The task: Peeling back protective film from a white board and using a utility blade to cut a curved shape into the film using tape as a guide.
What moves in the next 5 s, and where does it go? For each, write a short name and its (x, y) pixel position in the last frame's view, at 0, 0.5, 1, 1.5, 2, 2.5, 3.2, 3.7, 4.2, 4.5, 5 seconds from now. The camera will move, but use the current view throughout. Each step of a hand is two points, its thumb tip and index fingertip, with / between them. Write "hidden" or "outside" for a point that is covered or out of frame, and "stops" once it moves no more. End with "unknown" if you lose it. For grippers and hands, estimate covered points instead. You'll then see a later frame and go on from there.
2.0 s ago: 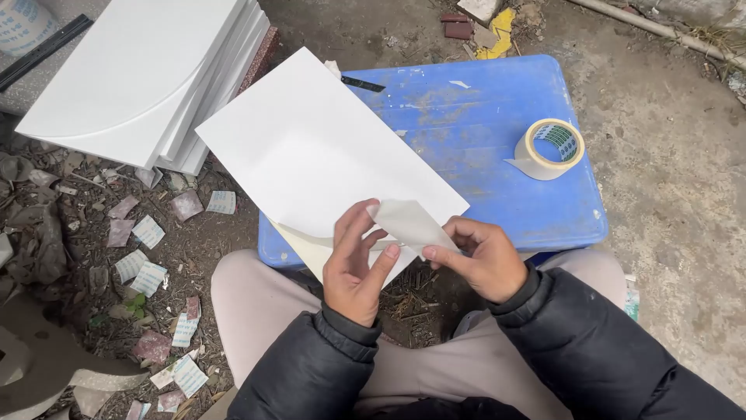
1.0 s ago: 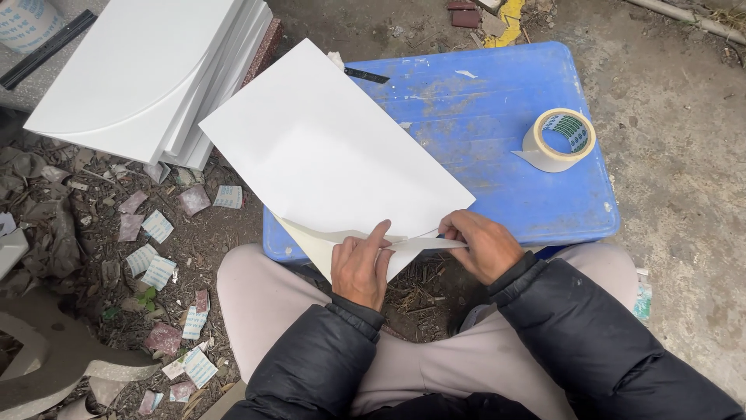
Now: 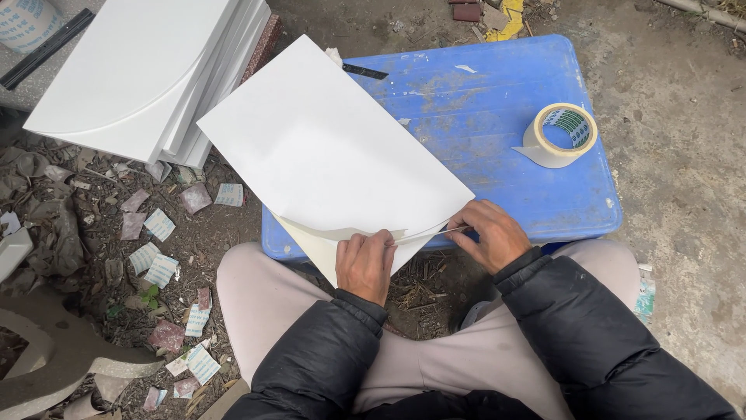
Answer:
strip of masking tape: (424, 237) (427, 237) (430, 237) (433, 241) (433, 238) (430, 231) (427, 226) (425, 225) (430, 224) (430, 223) (438, 219)
left hand: (391, 244)/(390, 238) (395, 243)/(397, 238) (396, 243)/(400, 232) (395, 240)/(401, 235) (396, 239)/(402, 234) (398, 236)/(406, 220) (392, 235)/(405, 208) (389, 237)/(408, 204) (404, 234)/(428, 196) (411, 233)/(429, 191) (427, 227)/(444, 185)
right hand: (449, 233)/(450, 226) (458, 232)/(459, 225) (458, 232)/(457, 225) (460, 239)/(461, 229) (461, 239)/(460, 228) (458, 221)/(458, 217) (459, 219)/(459, 214) (458, 220)/(458, 214) (459, 218)/(458, 212) (455, 213)/(456, 210) (457, 211)/(457, 207)

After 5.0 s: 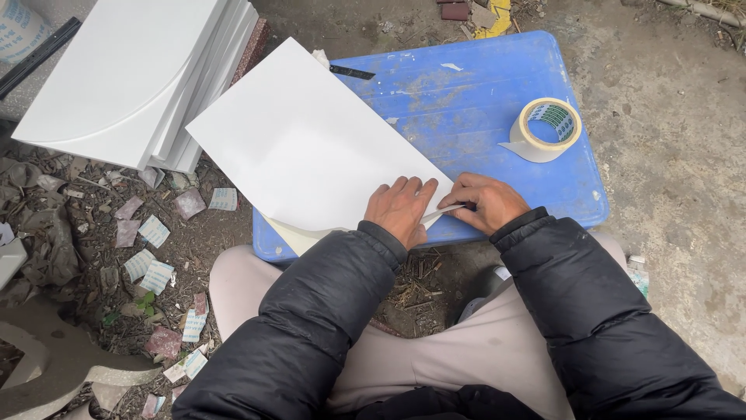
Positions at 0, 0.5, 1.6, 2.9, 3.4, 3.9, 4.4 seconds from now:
strip of masking tape: (428, 218) (446, 212) hidden (434, 210) (428, 215) (442, 205) (431, 206)
left hand: (417, 227)/(433, 185) (430, 224)/(444, 181) (437, 211)/(446, 177) (411, 226)/(430, 181) (413, 224)/(425, 176) (432, 213)/(439, 164) (418, 219)/(426, 175)
right hand: (447, 210)/(447, 206) (478, 188)/(476, 169) (466, 195)/(455, 186) (462, 196)/(454, 184) (459, 203)/(455, 185) stops

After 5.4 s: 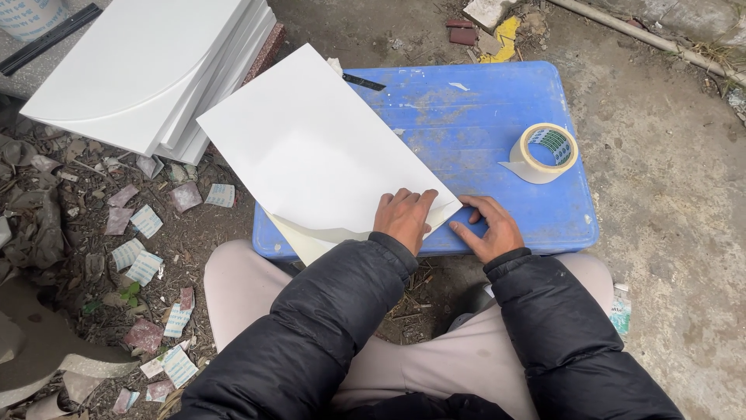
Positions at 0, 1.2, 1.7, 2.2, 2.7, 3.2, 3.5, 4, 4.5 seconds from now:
strip of masking tape: (436, 216) (422, 224) (430, 219) (429, 220) (424, 219) (401, 229) stops
left hand: (424, 226)/(433, 195) (409, 232)/(401, 225) (425, 232)/(417, 203) (412, 231)/(423, 198) (400, 238)/(422, 194) (389, 241)/(395, 169) (367, 259)/(361, 195) (322, 236)/(343, 188) (342, 240)/(375, 192)
right hand: (454, 220)/(462, 197) (438, 215)/(441, 215) (431, 220)/(440, 208) (438, 226)/(446, 179) (432, 222)/(423, 188) (449, 226)/(446, 185) (396, 251)/(389, 202) (389, 243)/(380, 199) (390, 243)/(382, 199)

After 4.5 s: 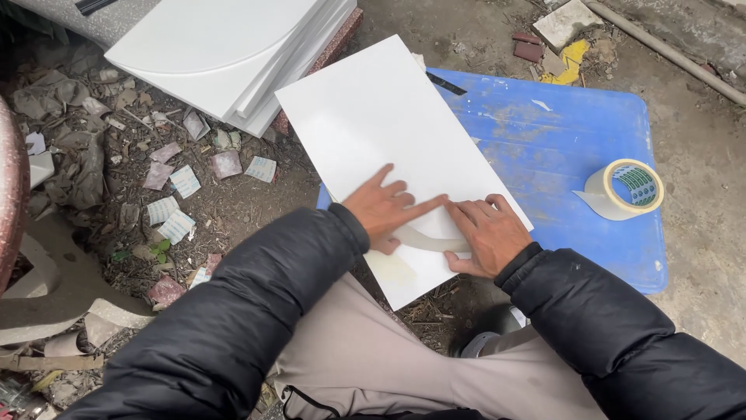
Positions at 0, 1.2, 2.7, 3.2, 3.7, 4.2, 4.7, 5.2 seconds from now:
black utility blade: (445, 84) (445, 84) (557, 118) (542, 269) (503, 260) (504, 263) (486, 267) (501, 266)
left hand: (396, 239)/(443, 199) (330, 183)/(371, 165) (377, 207)/(382, 183) (477, 244)/(472, 217) (488, 239)/(474, 219) (481, 241)/(474, 221) (459, 241)/(458, 234) (460, 240)/(458, 234)
right hand: (447, 252)/(446, 206) (499, 244)/(465, 211) (563, 126)/(570, 120) (543, 268)/(555, 245) (511, 254)/(510, 255) (508, 258)/(510, 255) (487, 261)/(491, 258) (502, 257)/(506, 257)

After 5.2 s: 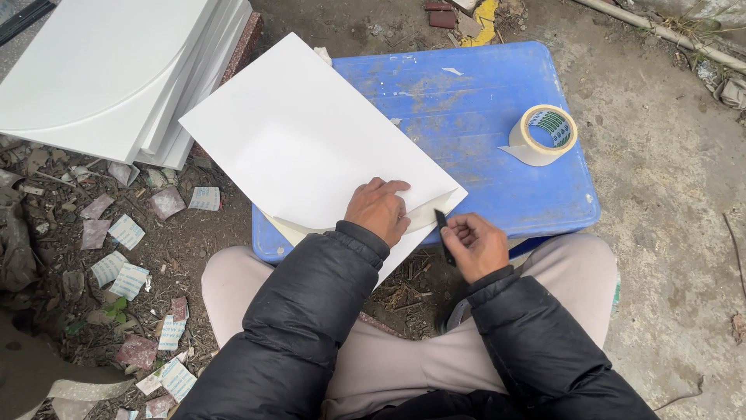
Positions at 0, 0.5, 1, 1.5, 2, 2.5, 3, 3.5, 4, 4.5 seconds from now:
black utility blade: (445, 236) (458, 224) (455, 227) (449, 227) (437, 231) (428, 237) (426, 237) (443, 230) (455, 231) (427, 243)
left hand: (403, 220)/(401, 215) (403, 219)/(401, 215) (402, 220)/(401, 214) (401, 219)/(400, 214) (401, 219)/(400, 214) (401, 219)/(400, 214) (402, 219)/(399, 214) (401, 219)/(400, 214) (403, 219)/(401, 213) (394, 233)/(386, 204)
right hand: (447, 226)/(451, 225) (461, 214)/(463, 214) (457, 218)/(460, 218) (448, 222)/(452, 221) (438, 228)/(440, 227) (428, 238)/(432, 236) (426, 240)/(429, 238) (445, 228)/(446, 227) (457, 224)/(459, 224) (435, 238)/(437, 238)

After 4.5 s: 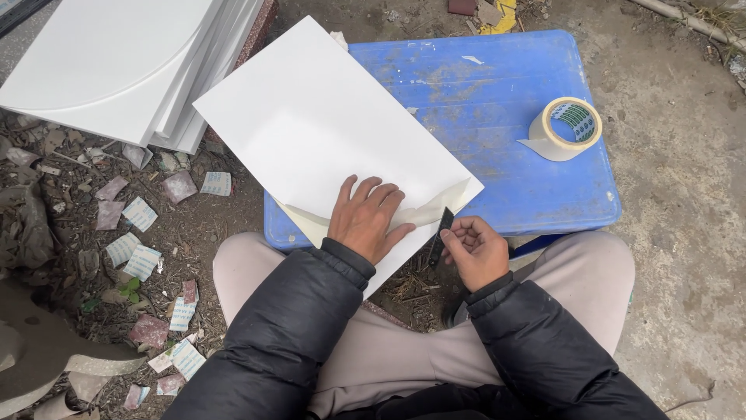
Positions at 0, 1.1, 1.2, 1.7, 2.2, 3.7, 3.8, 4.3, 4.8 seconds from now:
black utility blade: (441, 237) (466, 226) (462, 227) (442, 235) (445, 232) (443, 214) (451, 214) (441, 214) (420, 210)
left hand: (407, 225)/(400, 196) (420, 222)/(415, 196) (415, 224)/(414, 199) (391, 226)/(410, 198) (373, 226)/(407, 196) (430, 229)/(427, 235) (436, 232)/(435, 239) (407, 237)/(398, 204) (404, 230)/(395, 201)
right hand: (448, 232)/(450, 232) (476, 221)/(476, 226) (471, 224)/(473, 228) (450, 229)/(451, 234) (455, 229)/(457, 233) (450, 219)/(447, 236) (444, 226)/(435, 239) (435, 223)/(439, 235) (418, 226)/(424, 228)

